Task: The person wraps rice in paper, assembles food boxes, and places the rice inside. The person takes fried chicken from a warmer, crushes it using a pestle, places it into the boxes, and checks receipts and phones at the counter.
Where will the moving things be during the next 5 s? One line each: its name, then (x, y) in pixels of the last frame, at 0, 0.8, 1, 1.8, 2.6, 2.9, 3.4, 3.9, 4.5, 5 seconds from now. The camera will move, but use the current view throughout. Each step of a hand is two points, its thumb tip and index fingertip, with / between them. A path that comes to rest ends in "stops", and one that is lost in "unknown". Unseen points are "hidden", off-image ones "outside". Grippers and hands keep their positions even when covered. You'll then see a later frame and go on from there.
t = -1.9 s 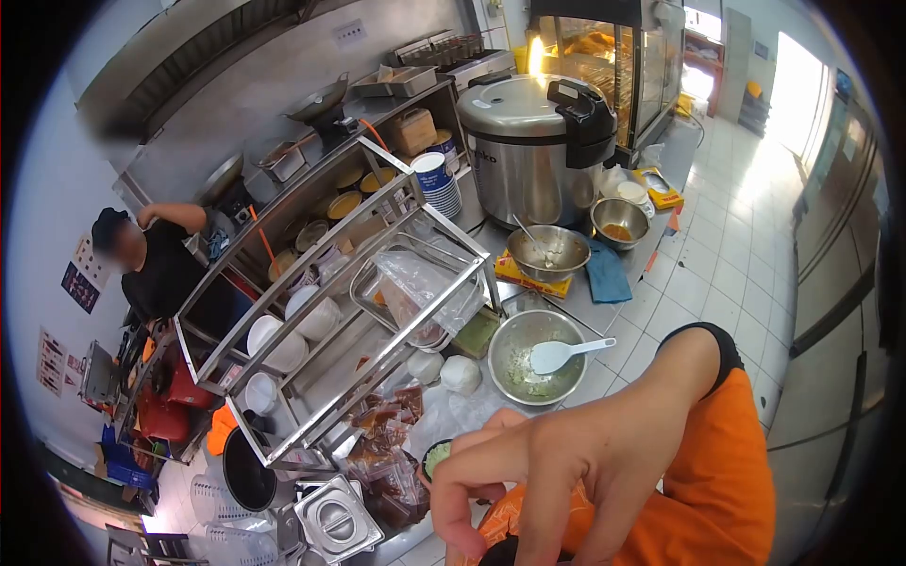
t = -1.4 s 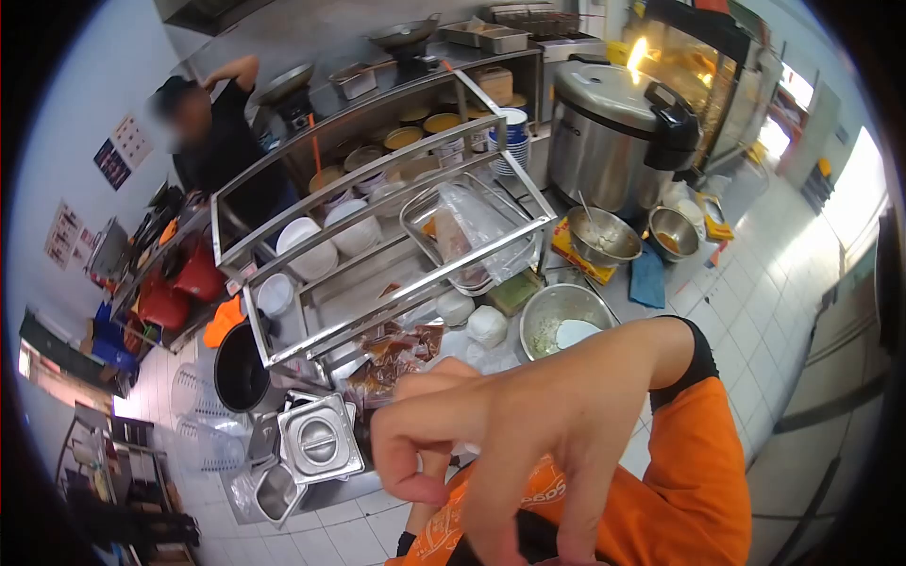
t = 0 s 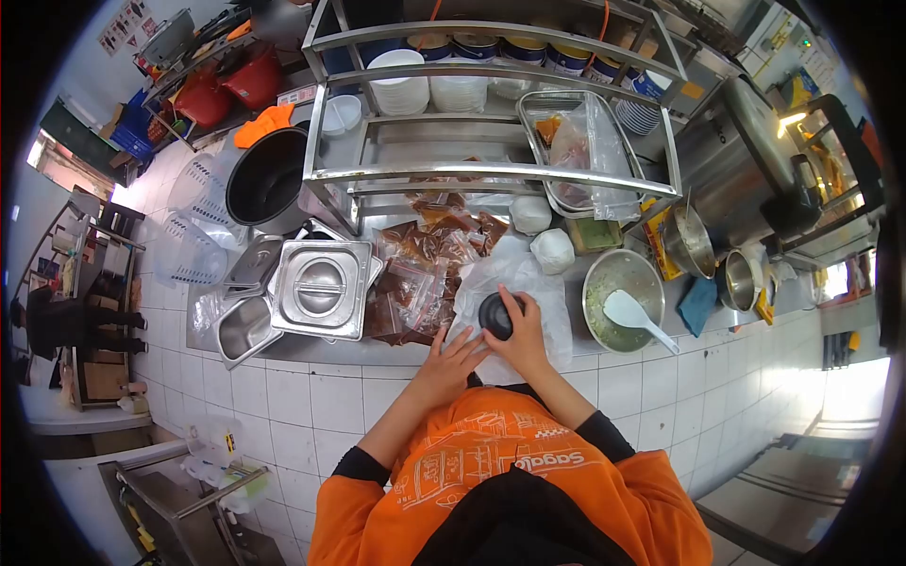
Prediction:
small black bowl: (500, 314) (619, 303) (637, 284) stops
green rice portion with white paper wrapper: (510, 304) (520, 311) (520, 311) (513, 322) (505, 333) (510, 336) (504, 335) (522, 315) (498, 304) (473, 298)
left hand: (466, 373)/(486, 346) (476, 363)/(481, 351) (470, 354)/(480, 344) (486, 355)/(505, 324) (510, 361)/(516, 348) (480, 360)/(486, 336) (484, 322)/(507, 301) (495, 321)/(499, 315) (498, 339)/(493, 314) (446, 294)/(467, 279)
right hand: (490, 334)/(506, 287) (598, 314)/(645, 281) (548, 365)/(548, 330) (539, 307)/(543, 286) (518, 355)/(517, 330) (537, 364)/(539, 344) (521, 310)/(523, 297) (543, 311)/(539, 300) (499, 303)/(510, 283) (531, 258)/(551, 230)

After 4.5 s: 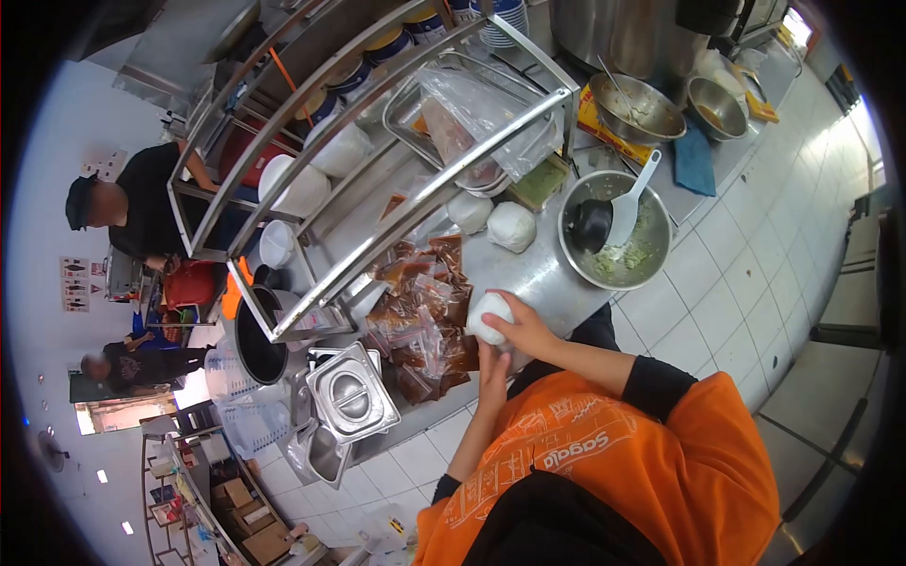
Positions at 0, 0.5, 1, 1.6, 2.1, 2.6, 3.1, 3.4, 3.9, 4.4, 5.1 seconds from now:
green rice portion with white paper wrapper: (490, 317) (459, 334) (453, 340) (459, 393) hidden hidden hidden hidden (784, 71) (787, 59) (790, 63)
white paper-wrapped rice ball: (511, 226) (505, 228) (460, 321) (462, 373) (542, 390) (776, 331) (799, 218) (803, 119) (774, 62) stops
white paper-wrapped rice ball: (469, 211) (469, 211) (469, 211) (464, 210) (547, 375) (787, 318) (811, 220) (829, 143) (782, 63) stops
left hand: (509, 348)/(495, 325) (432, 349)/(444, 321) (439, 349)/(440, 317) (441, 401)/(441, 365) (525, 387)/(522, 352) (781, 326)/(764, 301) (799, 214)/(788, 201) (808, 114)/(793, 106) (786, 69)/(767, 53) (791, 65)/(784, 52) (789, 65)/(787, 59)
right hand: (485, 320)/(489, 290) (493, 253)/(490, 216) (467, 366)/(449, 315) (456, 229)/(475, 190) (555, 409)/(562, 364) (795, 357)/(804, 312) (822, 216)/(815, 208) (833, 140)/(827, 139) (784, 64)/(781, 57) unknown

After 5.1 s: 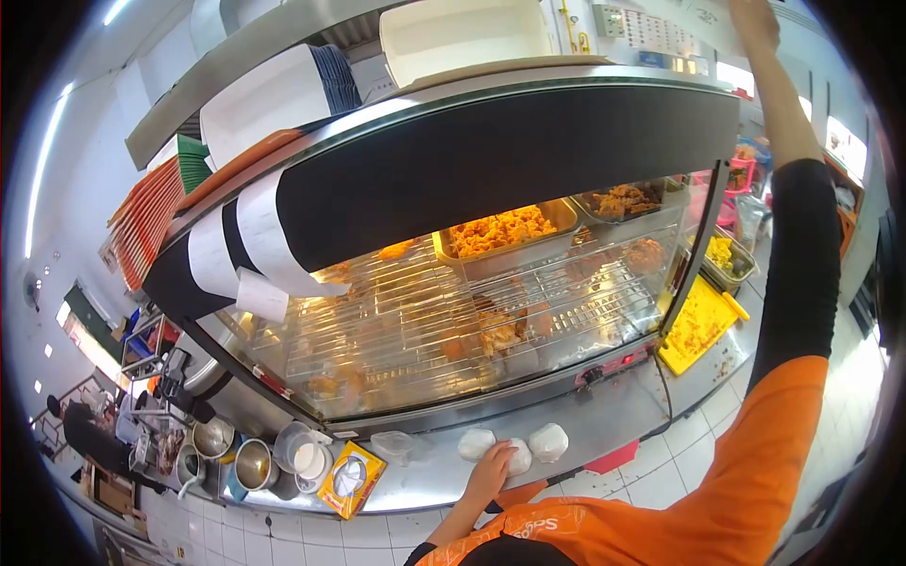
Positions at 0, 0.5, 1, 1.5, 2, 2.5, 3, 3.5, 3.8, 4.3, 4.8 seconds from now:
stack of red food boxes: hidden (860, 257) (497, 433) (470, 455) (492, 429) (584, 403) (736, 111) (626, 24) (626, 24) (626, 24) hidden
red food box with white interior: hidden hidden hidden hidden (543, 458) (654, 389) (741, 422) (700, 419) (670, 423) (666, 404) (670, 416)
red food box with white interior: hidden hidden hidden hidden (532, 462) (652, 396) (736, 429) (697, 425) (666, 429) (662, 407) (667, 416)
red food box with white interior: hidden hidden hidden hidden (526, 464) (651, 399) (731, 439) (691, 436) (661, 437) (656, 413) (664, 416)
left hand: (508, 461)/(515, 450) (501, 452)/(486, 413) (431, 449)/(450, 432) (438, 470)/(417, 435) (502, 501)/(490, 430) (578, 454)/(583, 404) (728, 157)/(677, 96) (744, 414)/(764, 320) (667, 444)/(665, 401) (661, 426)/(648, 386) (592, 422)/(581, 391)
right hand: outside (800, 250)/(800, 172) (538, 518)/(535, 477) (494, 483)/(497, 468) (527, 475)/(525, 464) (571, 497)/(575, 473) (703, 507)/(716, 494) (722, 473)/(712, 443) (682, 448)/(664, 440) (686, 431)/(678, 421) (701, 423)/(697, 417)

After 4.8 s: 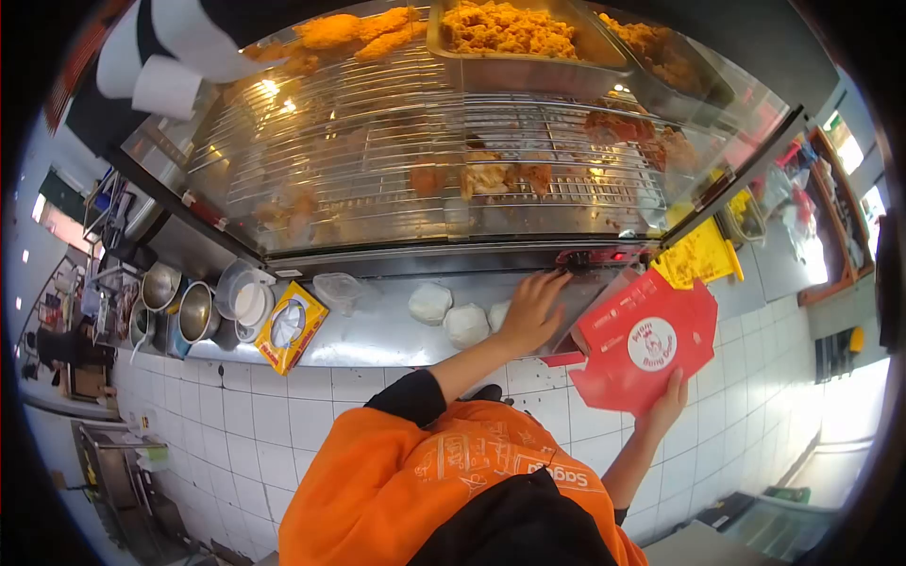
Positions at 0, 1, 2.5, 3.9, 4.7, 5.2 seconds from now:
white paper-wrapped rice ball: (503, 316) (503, 316) (503, 316) hidden (496, 353) (617, 314)
red food box with white interior: (644, 340) (612, 296) stops
red food box with white interior: (644, 340) (476, 321) (292, 314) stops
red food box with white interior: (644, 340) (463, 336) (336, 434) (335, 411) (384, 419) (535, 347)
yellow glove packet: (290, 327) (290, 327) (284, 335) (253, 372) (345, 377) (370, 377)
clear plastic glove: hidden hidden hidden (344, 363) (474, 409) (477, 400)
left hand: (567, 315)/(564, 275) (453, 432)/(457, 381) (296, 453)/(292, 436) (301, 402)/(315, 384) (337, 404)/(354, 386) (526, 331)/(545, 310)
right hand: (681, 368)/(676, 357) (456, 435)/(447, 408) (285, 334)/(284, 329) (339, 349)/(329, 320) (471, 373)/(502, 334) (612, 299)/(649, 274)

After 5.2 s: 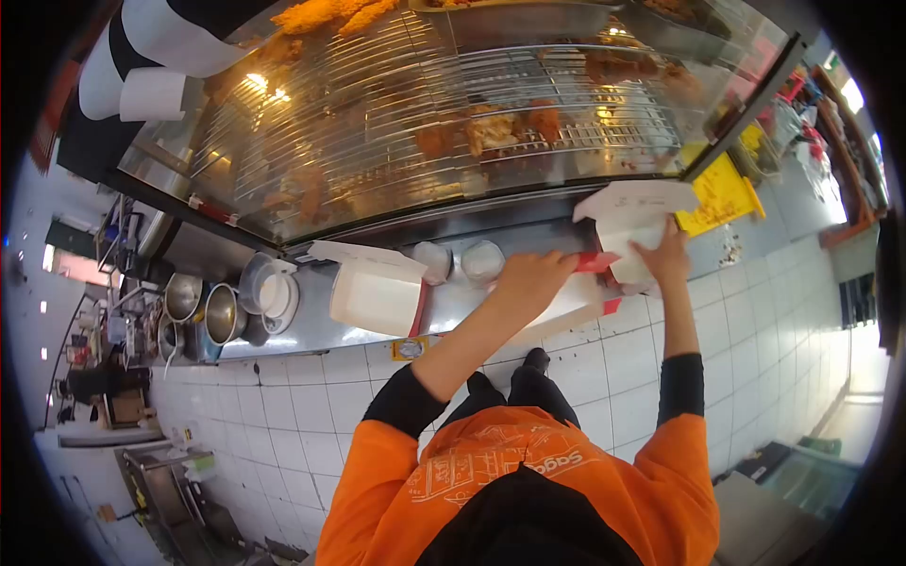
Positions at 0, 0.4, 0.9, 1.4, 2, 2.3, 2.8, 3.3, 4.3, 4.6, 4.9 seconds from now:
green rice portion with white paper wrapper: (483, 260) (472, 264) (457, 269) (517, 314) (552, 244) stops
white paper-wrapped rice ball: (432, 262) (432, 262) (421, 256) (431, 263) (319, 304) stops
red food box with white interior: (566, 297) (542, 247) stops
clear plastic glove: (514, 357) (516, 348) (527, 353) (539, 358) (420, 334) (366, 320) (316, 339) (359, 303) (414, 313) (431, 325) (437, 327)
left hand: (556, 280)/(573, 256) (491, 251)/(489, 232) (445, 274)/(436, 245) (459, 279)/(454, 262) (338, 308)/(334, 291) (368, 343)/(366, 322) (289, 328)/(293, 321) (322, 338)/(357, 313) (422, 327)/(422, 325) (417, 334)/(421, 330) (425, 331)/(429, 330)
right hand: (638, 242)/(672, 214) (497, 333)/(490, 316) (461, 290)/(454, 253) (503, 338)/(482, 291) (519, 256)/(533, 217) (374, 334)/(366, 286) (340, 314)/(345, 310) (398, 273)/(405, 274) (432, 338)/(429, 328) (439, 332)/(442, 331) (442, 340)/(454, 337)

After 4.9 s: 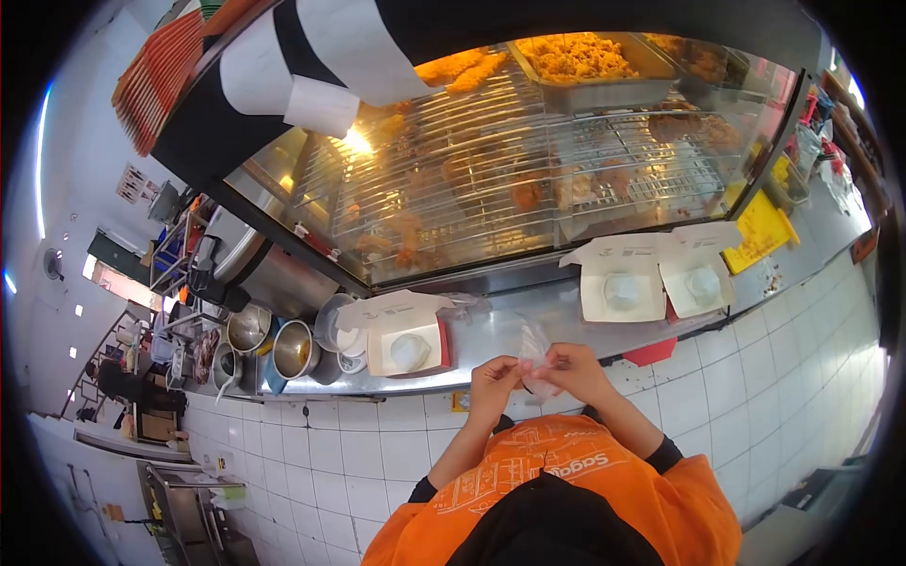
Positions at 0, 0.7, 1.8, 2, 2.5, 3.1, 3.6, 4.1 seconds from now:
sliding glass warmer door: (665, 141) (665, 141) (665, 141) (665, 141) (667, 129) (478, 166) (486, 169) (486, 169)
left hand: (524, 364)/(526, 364) (572, 366)/(585, 349) (657, 382)/(672, 374) (667, 372)/(683, 363) (557, 385)/(564, 379) (538, 399)/(544, 391) (529, 418)/(537, 408) (520, 423)/(527, 415)
right hand: (540, 371)/(550, 369) (539, 403)/(521, 385) (567, 367)/(557, 331) (678, 249)/(671, 227) (740, 166)/(749, 142) (582, 201)/(568, 188) (584, 195)/(575, 185) (588, 194)/(579, 180)

